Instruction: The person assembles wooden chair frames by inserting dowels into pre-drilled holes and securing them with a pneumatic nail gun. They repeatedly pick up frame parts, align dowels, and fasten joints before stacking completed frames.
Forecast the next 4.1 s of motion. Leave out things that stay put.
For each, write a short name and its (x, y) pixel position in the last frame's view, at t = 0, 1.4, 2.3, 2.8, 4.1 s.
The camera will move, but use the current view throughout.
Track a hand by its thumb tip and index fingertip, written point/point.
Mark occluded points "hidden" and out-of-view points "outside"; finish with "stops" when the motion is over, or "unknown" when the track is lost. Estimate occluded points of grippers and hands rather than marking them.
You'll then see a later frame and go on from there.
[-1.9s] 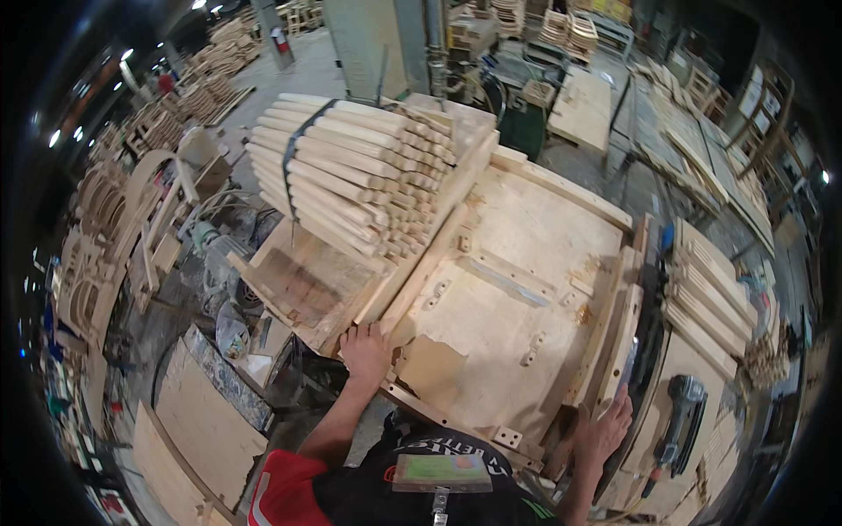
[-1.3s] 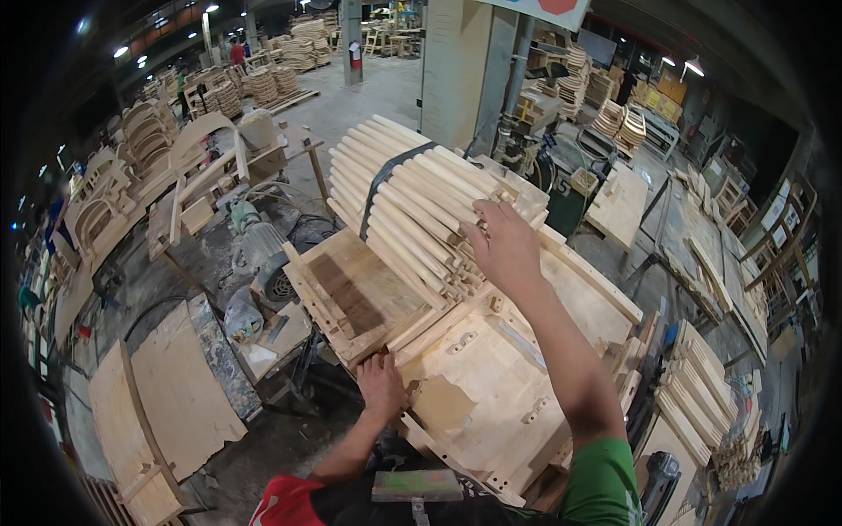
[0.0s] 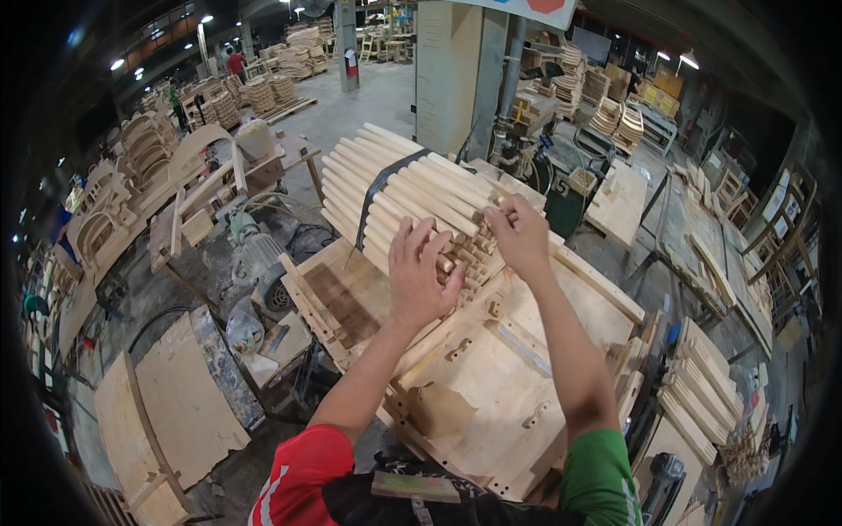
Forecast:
round wooden dowel: (454, 188) (510, 386) (493, 383) (503, 389) (501, 386)
flat grooved wooden slat: hidden hidden (685, 425) (691, 424) (552, 324)
left hand: (458, 269)/(449, 236) (491, 385)/(498, 372) (478, 375)/(489, 363) (475, 383)/(484, 362) (520, 365)/(518, 350)
right hand: (488, 210)/(500, 216) (546, 426)/(553, 409) (525, 416)/(530, 412) (674, 389)/(683, 379) (571, 356)/(581, 332)

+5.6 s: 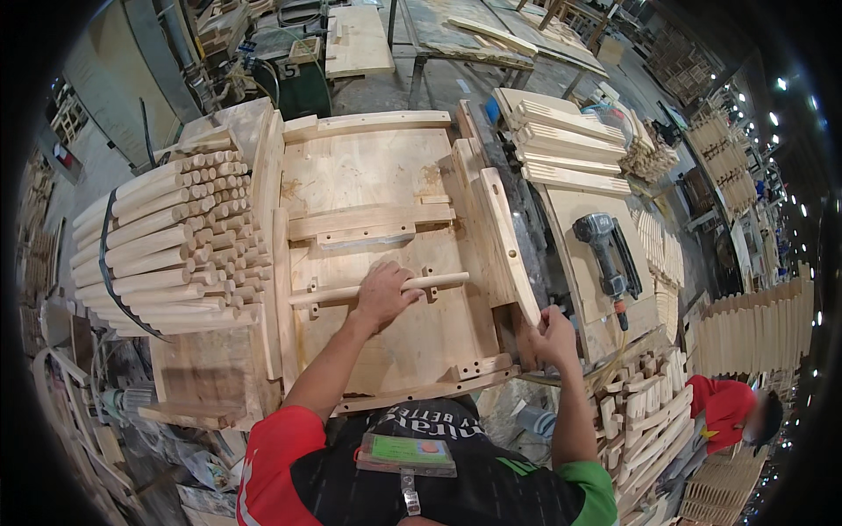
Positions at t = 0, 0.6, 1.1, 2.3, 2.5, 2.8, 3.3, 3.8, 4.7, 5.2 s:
curved wooden chair leg: (509, 247) (476, 258) (471, 263) (468, 263) (465, 260) (466, 259) (456, 263) (443, 273) stops
pneumatic nail gun: (608, 252) (608, 252) (608, 252) (608, 252) (608, 252) (608, 252) (608, 252) (608, 252) (579, 265) (464, 315)
left hand: (422, 293)/(411, 281) (422, 290)/(409, 279) (421, 292)/(411, 279) (430, 225)/(421, 206) (429, 225)/(421, 206) (432, 226)/(422, 204) (399, 242)/(374, 208) (389, 242)/(363, 212) (440, 289)/(415, 269) (427, 311)/(443, 315)
right hand: (532, 326)/(543, 315) (486, 333)/(498, 337) (480, 335)/(493, 336) (479, 345)/(494, 338) (479, 344)/(494, 336) (480, 342)/(494, 337) (474, 353)/(487, 330) (501, 343)/(516, 318) (572, 287)/(586, 253) (465, 350)/(478, 320)

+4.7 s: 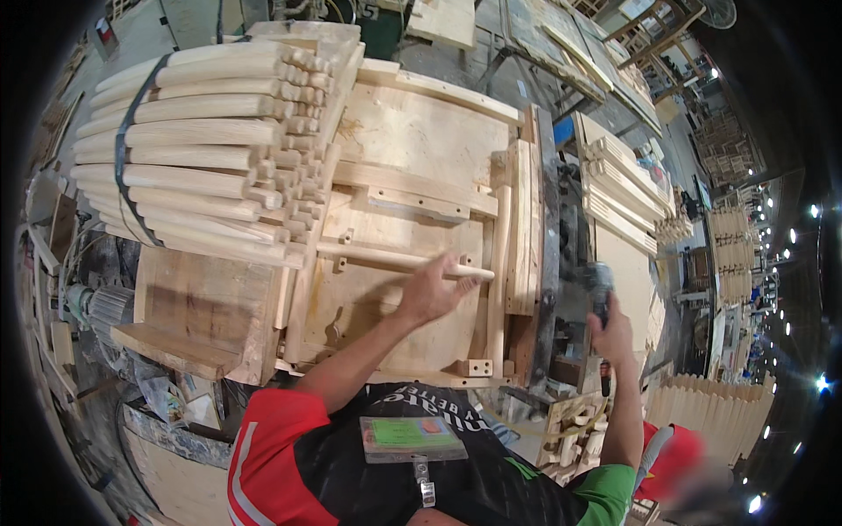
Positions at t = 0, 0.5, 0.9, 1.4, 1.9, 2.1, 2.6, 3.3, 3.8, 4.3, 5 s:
curved wooden chair leg: (305, 276) (305, 276) (305, 276) (305, 276) (305, 276) (305, 276) (305, 276) (302, 258) (311, 236) (386, 346) hidden
curved wooden chair leg: (500, 276) (500, 276) (500, 276) (500, 276) (500, 276) (500, 276) (500, 276) (500, 276) (535, 262) (679, 387) hidden
round wooden dowel: (401, 260) (399, 261) (399, 261) (399, 261) (399, 261) (399, 261) (399, 261) (399, 261) (424, 251) (539, 327) hidden
flat grooved wooden slat: (414, 187) (414, 187) (414, 187) (414, 187) (414, 187) (414, 187) (414, 187) (414, 187) (431, 174) (621, 203) hidden
pneumatic nail gun: (603, 300) (492, 314) (490, 311) (428, 304) (359, 271) (357, 270) (496, 289) (618, 293) stops
left hand: (480, 282)/(454, 252) (456, 298)/(468, 306) (454, 292)/(465, 302) (390, 317)/(408, 314) (333, 306)/(351, 295) (334, 306)/(351, 295) (349, 316)/(326, 292) (333, 306)/(321, 279) (326, 296)/(317, 256) (399, 368)/(396, 338) unknown
right hand: (590, 318)/(611, 291) (482, 348)/(499, 321) (474, 337)/(495, 318) (447, 344)/(435, 298) (376, 308)/(360, 268) (375, 307)/(360, 270) (493, 323)/(508, 296) (579, 300)/(591, 295) (514, 319)/(518, 312) (591, 382)/(607, 363) outside

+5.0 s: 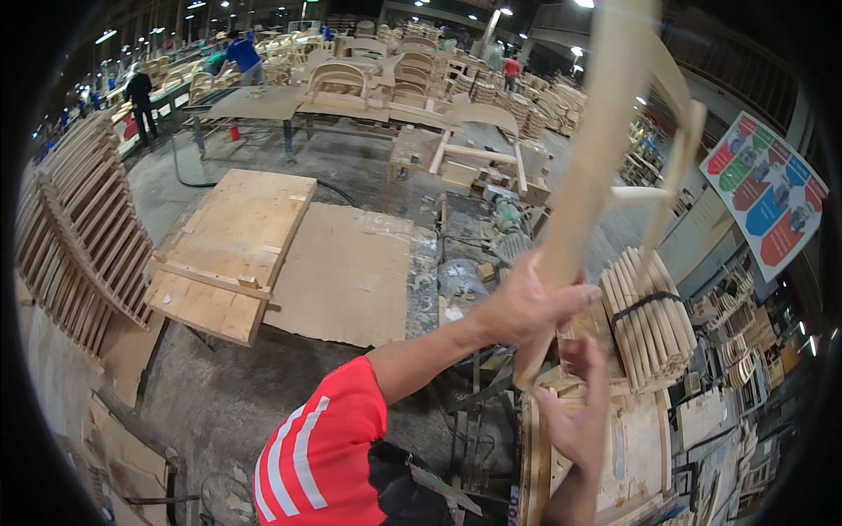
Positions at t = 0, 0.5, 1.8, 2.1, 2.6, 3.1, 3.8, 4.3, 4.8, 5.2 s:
curved wooden chair leg: (592, 171) (368, 209) hidden hidden hidden hidden hidden (394, 281) stops
curved wooden chair leg: (671, 191) (538, 252) (431, 293) stops
round wooden dowel: (634, 195) (449, 225) (400, 280) stops
flat grooved wooden slat: (668, 76) (480, 173) (400, 245) stops
curved wooden chair leg: hidden hidden hidden hidden hidden hidden (631, 493) (607, 409) (601, 404) (599, 403)
curved wooden chair leg: hidden hidden hidden hidden hidden hidden (683, 499) (659, 519) (708, 475) (708, 475)
left hand: (594, 297)/(581, 281) (364, 246)/(341, 213) (374, 280)/(367, 270) (482, 353)/(486, 346) (493, 523)/(501, 522) outside (568, 504)/(583, 494) (572, 420)/(576, 405) (559, 407)/(555, 397) (557, 408)/(557, 399)
right hand: (545, 393)/(582, 341) (493, 340)/(501, 323) (411, 387)/(422, 387) outside unknown

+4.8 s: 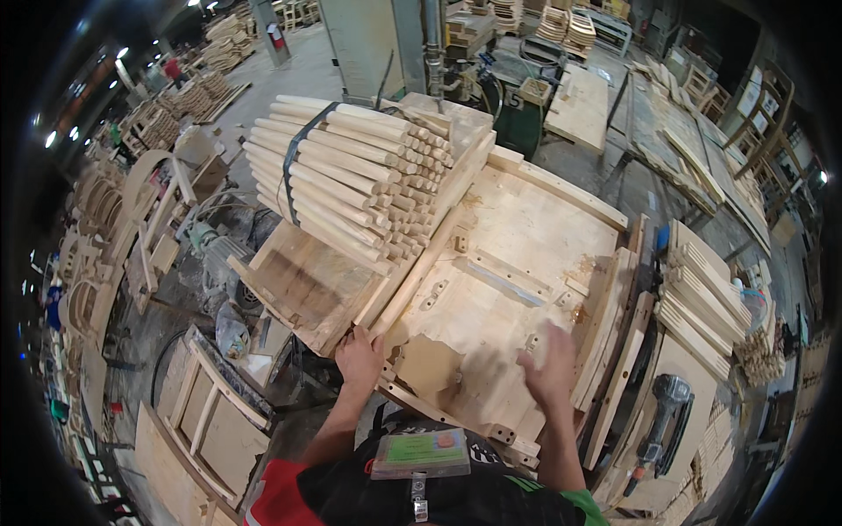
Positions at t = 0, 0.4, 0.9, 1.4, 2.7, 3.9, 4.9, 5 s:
curved wooden chair leg: (418, 274) (413, 279) (402, 294) (405, 294) (415, 275) (409, 273) (409, 282) (409, 282)
round wooden dowel: hidden hidden hidden (355, 118) (499, 322) (484, 322) stops
flat grooved wooden slat: hidden hidden hidden hidden hidden (691, 336) (648, 281) (627, 285)
left hand: (380, 336)/(365, 334) (378, 340)/(366, 336) (379, 347)/(367, 333) (387, 339)/(373, 324) (377, 337)/(367, 326) (365, 341)/(354, 325) (559, 316)/(562, 262) (541, 308)/(554, 263)
right hand: (524, 355)/(550, 324) (437, 296)/(443, 253) (386, 182)/(389, 164) (395, 140)/(408, 126) (498, 333)/(504, 321) (507, 315)/(516, 298) (716, 299)/(735, 286) (697, 298)/(716, 282)

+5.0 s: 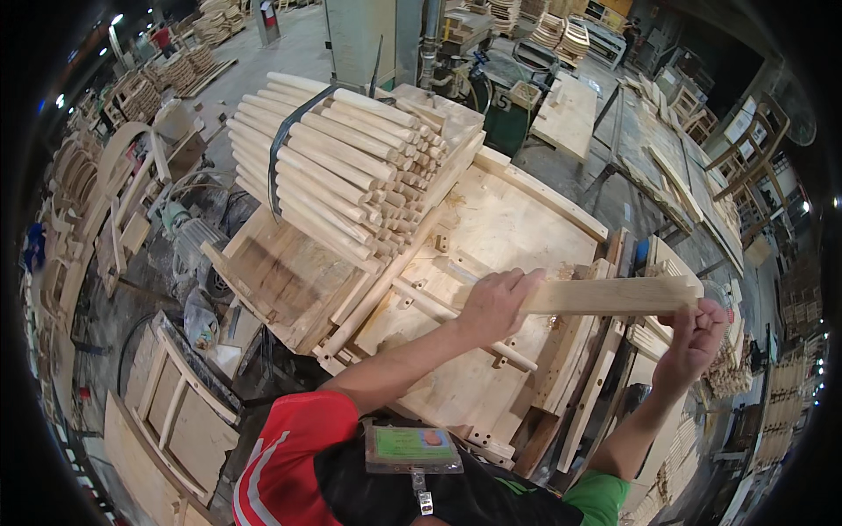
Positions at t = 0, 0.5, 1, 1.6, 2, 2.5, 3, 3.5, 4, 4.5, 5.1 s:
curved wooden chair leg: (595, 388) (595, 388) (595, 388) (595, 388) (595, 388) (578, 388) (547, 354) (545, 358) stops
flat grooved wooden slat: (605, 296) (500, 270) (499, 267) (491, 271) stops
left hand: (521, 314)/(537, 271) (490, 294)/(495, 272) (473, 314)/(461, 316) (467, 312)/(455, 315) (470, 313)/(458, 314) (498, 356)/(497, 342) (493, 356)/(492, 341) (492, 356)/(490, 340) (492, 357)/(490, 342) (491, 358)/(490, 343) (536, 312)/(541, 287)
right hand: (677, 315)/(696, 301) (530, 306)/(540, 277) (516, 286)/(523, 261) (495, 280)/(505, 271) (537, 345)/(561, 329) (559, 413)/(558, 406) (513, 416)/(521, 419) (509, 409)/(515, 420) (506, 411)/(516, 421) stops

